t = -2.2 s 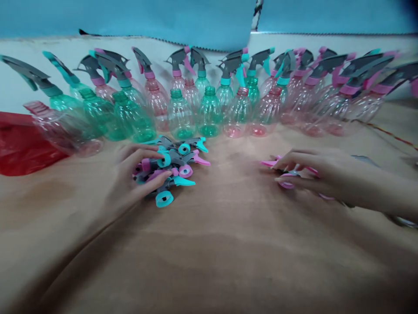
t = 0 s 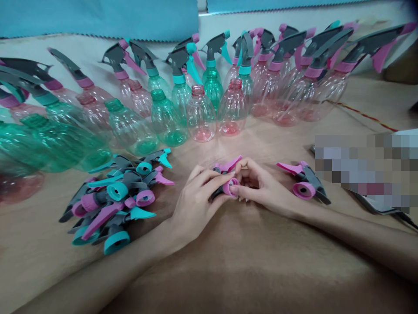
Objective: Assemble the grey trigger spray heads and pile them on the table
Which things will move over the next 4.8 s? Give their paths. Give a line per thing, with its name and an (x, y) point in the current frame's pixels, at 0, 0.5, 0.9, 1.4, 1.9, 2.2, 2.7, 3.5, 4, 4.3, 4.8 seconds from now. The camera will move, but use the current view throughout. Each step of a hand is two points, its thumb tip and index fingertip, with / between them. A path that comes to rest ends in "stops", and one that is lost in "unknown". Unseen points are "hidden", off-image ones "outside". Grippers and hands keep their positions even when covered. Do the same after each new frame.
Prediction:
left hand: (230, 192)/(236, 176) (233, 195)/(239, 181) (235, 197)/(238, 182) (236, 198)/(238, 180) (239, 201)/(241, 187) (236, 200)/(241, 187) (236, 201)/(240, 189) (239, 200)/(240, 188) (239, 201)/(241, 188) (237, 200)/(241, 190) (238, 200)/(242, 186)
right hand: (229, 192)/(236, 179) (232, 193)/(235, 185) (239, 196)/(235, 185) (233, 190)/(230, 184) (237, 195)/(231, 187) (239, 193)/(233, 187) (240, 194)/(233, 189) (239, 190)/(233, 189) (237, 197)/(232, 189) (239, 191)/(235, 189) (240, 199)/(234, 188)

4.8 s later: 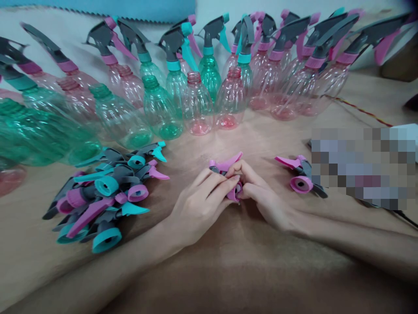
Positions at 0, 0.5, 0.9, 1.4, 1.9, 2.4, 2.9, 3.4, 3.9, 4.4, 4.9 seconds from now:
grey spray head with pink trigger and collar: (227, 177) (219, 175) (211, 178) (213, 176) (216, 176) (215, 175) (205, 165) (208, 167) (209, 166) (212, 169) (222, 179)
small white ring gasket: hidden (227, 181) (220, 178) (222, 178) (227, 184) (233, 179) (227, 170) (229, 173) (233, 171) (236, 169) (232, 183)
left hand: (235, 195)/(239, 181) (228, 188)/(229, 174) (223, 183)/(217, 179) (222, 182)/(222, 174) (222, 185)/(225, 177) (222, 186)/(222, 176) (212, 174)/(207, 164) (215, 175)/(210, 165) (218, 176)/(211, 166) (217, 180)/(216, 168) (232, 194)/(233, 178)
right hand: (237, 194)/(231, 182) (235, 186)/(240, 179) (231, 187)/(221, 179) (228, 188)/(221, 179) (228, 191)/(228, 189) (237, 182)/(240, 186) (231, 178)/(230, 176) (227, 178)/(227, 172) (232, 174)/(234, 175) (236, 177)/(232, 184) (231, 191)/(241, 179)

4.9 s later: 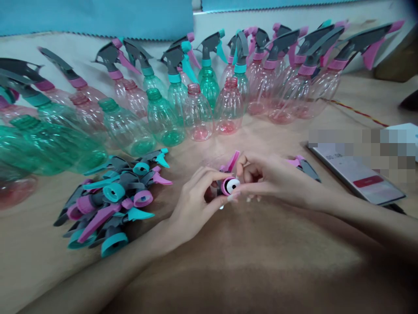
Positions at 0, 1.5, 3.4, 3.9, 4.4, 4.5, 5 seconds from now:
grey spray head with pink trigger and collar: (224, 182) (230, 186) (226, 187) (205, 198) (143, 174) (168, 165) (168, 165)
grey spray head with pink trigger and collar: (304, 167) (304, 167) (304, 167) (304, 167) (304, 167) (304, 167) (288, 178)
small white ring gasket: (233, 186) (234, 190) hidden (210, 204) (185, 188) (180, 185) (158, 172)
left hand: (234, 196)/(234, 182) (235, 201)/(235, 186) (235, 202)/(235, 186) (207, 210)/(212, 200) (144, 198)/(149, 181) (151, 206)/(159, 189) (217, 218)/(229, 225)
right hand: (233, 194)/(242, 182) (242, 192)/(239, 192) (244, 198)/(235, 193) (232, 208)/(225, 204) (257, 195)/(254, 179) (281, 185)/(270, 176) (275, 181)/(267, 166)

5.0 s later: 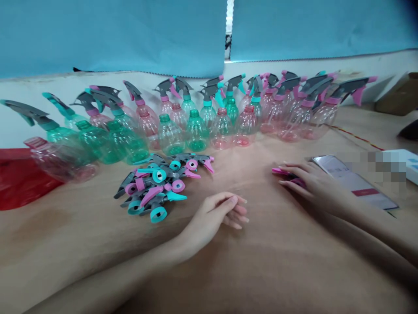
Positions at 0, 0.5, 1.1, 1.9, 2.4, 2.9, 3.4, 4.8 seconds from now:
grey spray head with pink trigger and collar: (293, 178) (255, 184) (254, 187) (254, 186) (258, 186) (265, 186) (245, 198) (243, 198)
small white ring gasket: hidden hidden hidden (256, 195) (259, 194) (265, 188) (245, 200) (240, 200)
left hand: (237, 199)/(245, 207) (237, 193)/(241, 198) (236, 194)/(239, 201) (235, 195)/(238, 200) (235, 194)/(237, 198) (218, 186)/(229, 184) (241, 212)/(241, 202) (239, 212)/(238, 200)
right hand: (283, 182)/(276, 171) (248, 193)/(240, 177) (252, 199)/(238, 189) (251, 205)/(242, 189) (258, 206)/(244, 190) (261, 200)/(255, 183) (240, 216)/(238, 199) (236, 212)/(238, 203)

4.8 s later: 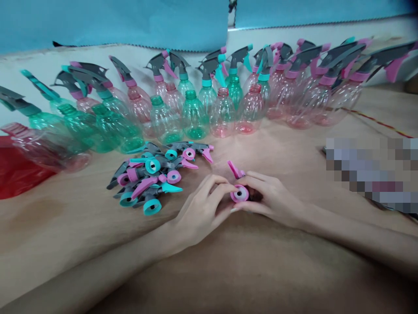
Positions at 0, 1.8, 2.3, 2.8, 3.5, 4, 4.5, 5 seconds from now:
grey spray head with pink trigger and collar: (242, 191) (241, 171) (238, 172) (237, 181) (239, 166) (242, 166) (234, 179) (227, 177)
small white ring gasket: (240, 194) (240, 171) (238, 173) (238, 182) (241, 166) (244, 166) (234, 180) (229, 178)
left hand: (237, 206)/(237, 194) (263, 212)/(265, 166) outside/(292, 307) (244, 222)/(251, 224) outside/(303, 257) (243, 214)/(246, 215) (234, 187)/(241, 169) (232, 184)/(231, 170)
right hand: (234, 207)/(237, 197) (236, 183)/(238, 174) (232, 184)/(237, 175) (233, 196)/(232, 190) (234, 175)/(238, 177) (238, 180)/(236, 173) (236, 192)/(229, 186) (236, 172)/(243, 175)

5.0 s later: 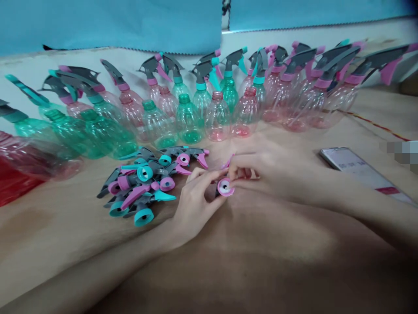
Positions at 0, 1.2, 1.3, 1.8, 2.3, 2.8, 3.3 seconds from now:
left hand: (228, 192)/(227, 178) (223, 192)/(226, 187) (225, 192)/(226, 185) (225, 192)/(221, 182) (225, 189)/(222, 180) (228, 191)/(222, 185) (227, 194)/(225, 189)
right hand: (231, 181)/(239, 184) (229, 191)/(233, 181) (228, 191)/(232, 181) (230, 189)/(237, 198) (224, 185)/(221, 189) (224, 191)/(227, 188) (226, 196)/(232, 195)

